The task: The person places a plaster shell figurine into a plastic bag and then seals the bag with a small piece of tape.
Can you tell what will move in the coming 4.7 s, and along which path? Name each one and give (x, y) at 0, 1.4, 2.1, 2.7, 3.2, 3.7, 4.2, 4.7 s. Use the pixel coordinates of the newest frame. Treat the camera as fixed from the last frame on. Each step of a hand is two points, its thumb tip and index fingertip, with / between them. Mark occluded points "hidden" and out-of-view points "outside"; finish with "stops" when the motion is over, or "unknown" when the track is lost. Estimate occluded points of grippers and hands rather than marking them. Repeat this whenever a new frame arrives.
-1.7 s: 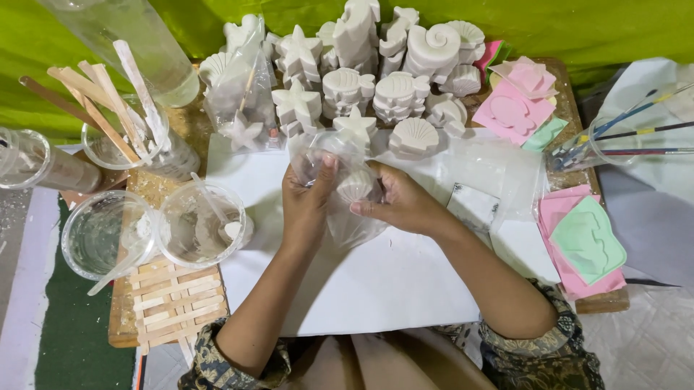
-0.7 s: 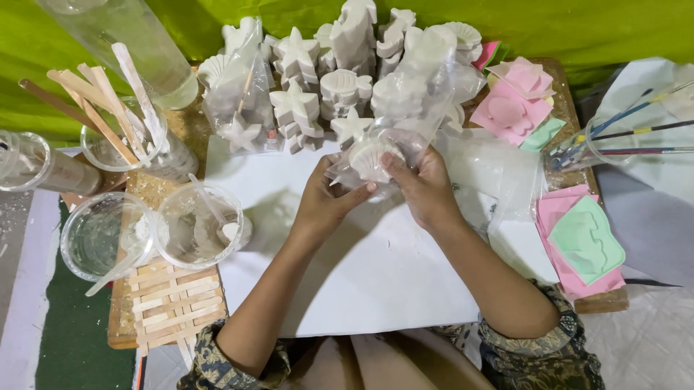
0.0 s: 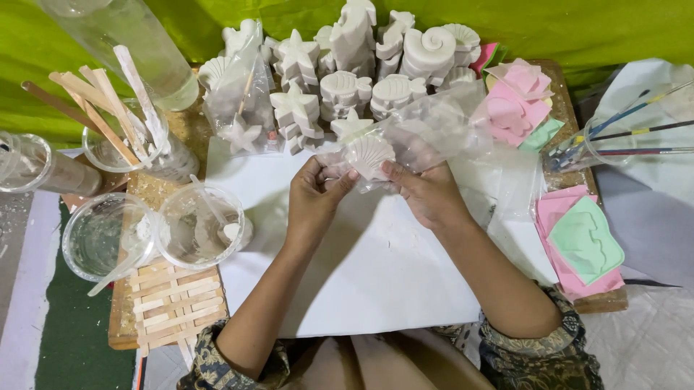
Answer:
white plaster scallop shell: (370, 157) (367, 161) (373, 158) (343, 156) (359, 170) (368, 162) (361, 164) (369, 156)
clear plastic bag: (412, 135) (426, 176) (425, 184) (389, 132) (396, 133) (398, 123) (410, 158) (414, 155)
left hand: (359, 170)/(345, 162) (347, 170)/(355, 156) (347, 167)/(345, 183) (342, 161)/(341, 144) (372, 179)/(360, 159) (356, 181)/(350, 178) (338, 165)/(338, 170) (344, 165)/(343, 167)
right hand: (383, 165)/(384, 141) (369, 196)/(380, 115) (358, 192)/(381, 128) (367, 182)/(365, 162) (401, 155)/(396, 162) (392, 150)/(390, 152) (376, 182)/(379, 163) (364, 175)/(362, 150)

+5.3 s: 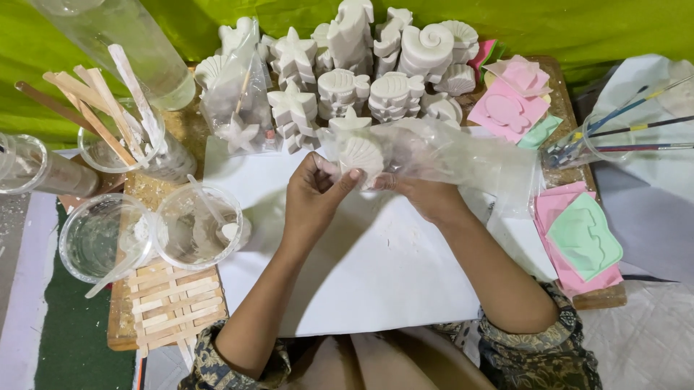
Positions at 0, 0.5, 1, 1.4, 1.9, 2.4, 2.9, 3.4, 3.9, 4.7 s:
white plaster scallop shell: (360, 160) (358, 167) (363, 175) (353, 160) (372, 144) (369, 150) (372, 156) (355, 166) (368, 179) (369, 197)
clear plastic bag: (401, 154) (403, 128) (372, 125) (325, 114) (363, 84) (389, 91) (395, 96) (369, 105) (399, 129) (371, 159)
left hand: (356, 175)/(336, 179) (371, 167)/(356, 153) (376, 185)/(359, 166) (356, 163)/(338, 145) (356, 176)/(336, 165) (338, 163)/(331, 170) (342, 167)/(331, 165) (353, 176)/(347, 169) (373, 183)/(367, 171) (387, 211)/(376, 187)
right hand: (357, 177)/(363, 159) (400, 144)/(395, 146) (398, 152)/(398, 146) (358, 176)/(362, 171) (385, 152)/(380, 156) (369, 172)/(369, 163) (371, 181)/(377, 161) (368, 191)/(373, 165) (397, 143)/(397, 163) (389, 159)/(393, 166)

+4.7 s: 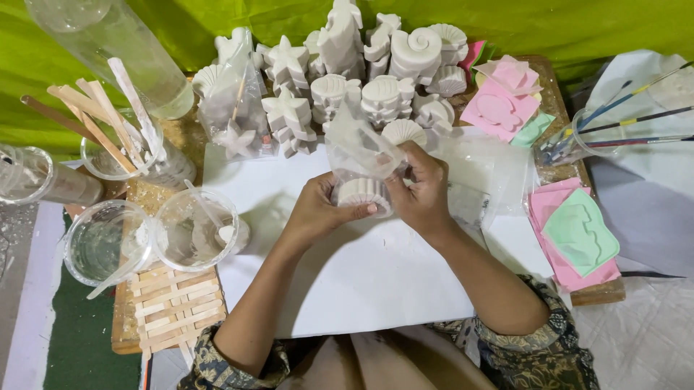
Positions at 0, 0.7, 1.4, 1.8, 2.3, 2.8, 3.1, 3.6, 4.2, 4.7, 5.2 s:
white plaster scallop shell: (362, 197) (372, 201) (392, 214) (401, 226) (409, 230) (417, 231) (424, 234) (485, 230) (514, 253) (506, 246) (503, 242)
clear plastic bag: (363, 160) (390, 166) (412, 190) (426, 193) (436, 208) (445, 207) (450, 207) (502, 188) (529, 213) (519, 204) (510, 199)
left hand: (381, 210)/(369, 187) (388, 215)/(382, 186) (407, 230)/(403, 204) (409, 244)/(411, 224) (419, 250)/(421, 221) (420, 244)/(417, 228) (433, 256)/(416, 233) (501, 249)/(500, 212) (521, 279)/(521, 243) (517, 269)/(514, 240) (512, 267)/(512, 230)
right hand: (380, 159)/(384, 166) (412, 136)/(413, 141) (407, 152)/(414, 163) (478, 186)/(481, 188) (418, 187)/(443, 192) (437, 150)/(451, 168) (442, 154)/(461, 168) (666, 125)/(647, 113) (682, 153)/outside (637, 158)/(643, 152) (604, 133)/(589, 136)

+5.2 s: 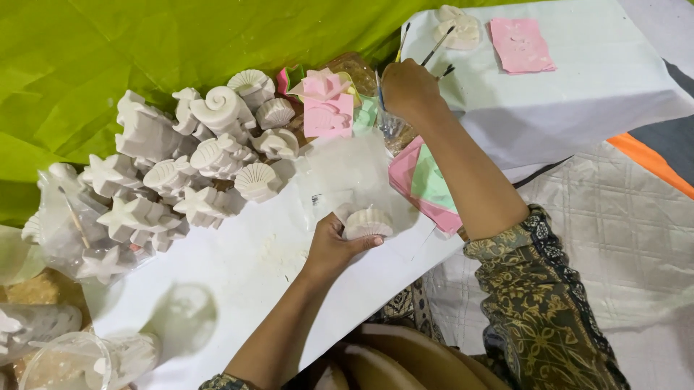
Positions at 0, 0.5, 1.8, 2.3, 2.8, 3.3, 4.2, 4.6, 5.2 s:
white plaster scallop shell: (368, 224) (367, 223) (358, 224) (328, 253) (322, 251) (324, 251) (326, 250) (343, 256) (376, 246)
clear plastic bag: (354, 186) (355, 185) (355, 188) (336, 205) (330, 206) (322, 211) (327, 210) (341, 209) (366, 200)
small yellow paint tube: hidden (394, 108) (390, 155) (348, 150) (321, 175) (323, 214) (339, 234) (355, 237) (389, 230)
left hand: (382, 241)/(373, 209) (380, 239)/(372, 208) (374, 238)/(359, 213) (342, 271)/(335, 227) (337, 269)/(332, 226) (338, 272)/(327, 242) (339, 268)/(330, 246) (354, 271)/(352, 239) (387, 263)/(384, 239)
right hand: (405, 93)/(398, 101) (403, 93)/(405, 108) (398, 140)/(382, 142) (359, 140)/(350, 130) (320, 172)/(321, 168) (329, 210)/(316, 214) (321, 183)/(321, 194) (465, 51)/(450, 37) (425, 92)/(431, 95)

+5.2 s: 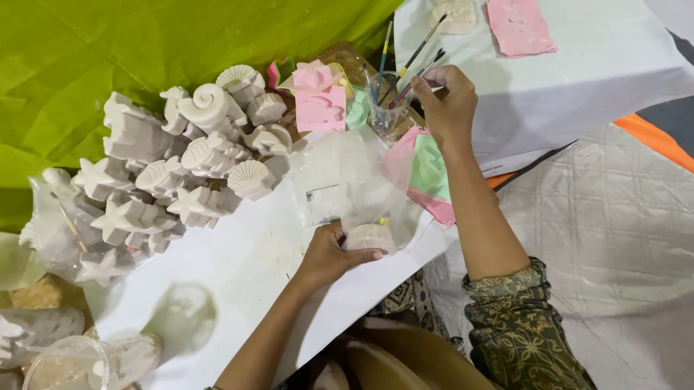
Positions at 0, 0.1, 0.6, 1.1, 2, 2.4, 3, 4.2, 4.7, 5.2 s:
white plaster scallop shell: (370, 239) (369, 238) (366, 237) (334, 241) (247, 259) (238, 255) (240, 253) (217, 257) (205, 262) (213, 257)
clear plastic bag: (358, 193) (358, 193) (356, 191) (335, 195) (237, 222) (229, 219) (219, 228) (199, 233) (187, 237) (196, 233)
small yellow paint tube: (383, 222) (382, 221) (380, 220) (346, 221) (256, 244) (248, 237) (250, 233) (220, 241) (210, 247) (218, 240)
red-handled paintbrush: (410, 87) (410, 86) (435, 53) (394, 77) (167, 227) (175, 236) (196, 236) (194, 236) (186, 248) (191, 236)
left hand: (381, 256)/(378, 232) (380, 256)/(373, 246) (378, 254)/(377, 220) (347, 258)/(340, 218) (262, 268)/(249, 241) (254, 262)/(242, 236) (258, 261)/(244, 234) (208, 246)/(213, 245) (182, 250)/(192, 255) (183, 247)/(185, 256)
right hand: (415, 79)/(422, 82) (417, 78)/(422, 81) (449, 37)/(459, 51) (435, 32)/(444, 24) (157, 206)/(160, 193) (179, 224)/(181, 211) (203, 223)/(204, 220) (187, 234)/(192, 230) (166, 231)/(163, 213) (201, 202)/(202, 198)

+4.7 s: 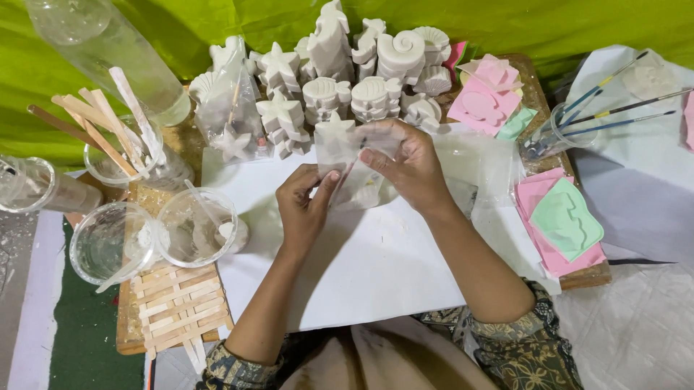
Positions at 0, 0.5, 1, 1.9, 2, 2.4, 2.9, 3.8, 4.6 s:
red-handled paintbrush: (348, 172) (351, 163) (358, 162) (353, 173) (352, 174) (351, 175) (353, 174) (354, 170) (356, 164)
left hand: (336, 171)/(337, 179) (334, 169)/(327, 177) (352, 170)/(339, 176) (352, 174)/(341, 171) (356, 175)/(341, 169) (335, 158)/(335, 171) (325, 153)/(326, 150) (327, 155)/(331, 156) (351, 170)/(341, 167)
right hand: (358, 149)/(359, 132) (384, 139)/(382, 135) (382, 143)/(380, 127) (375, 151)/(373, 154) (380, 153)/(376, 154) (378, 145)/(374, 154) (369, 159)/(369, 159) (374, 152)/(381, 153) (380, 141)/(392, 122)

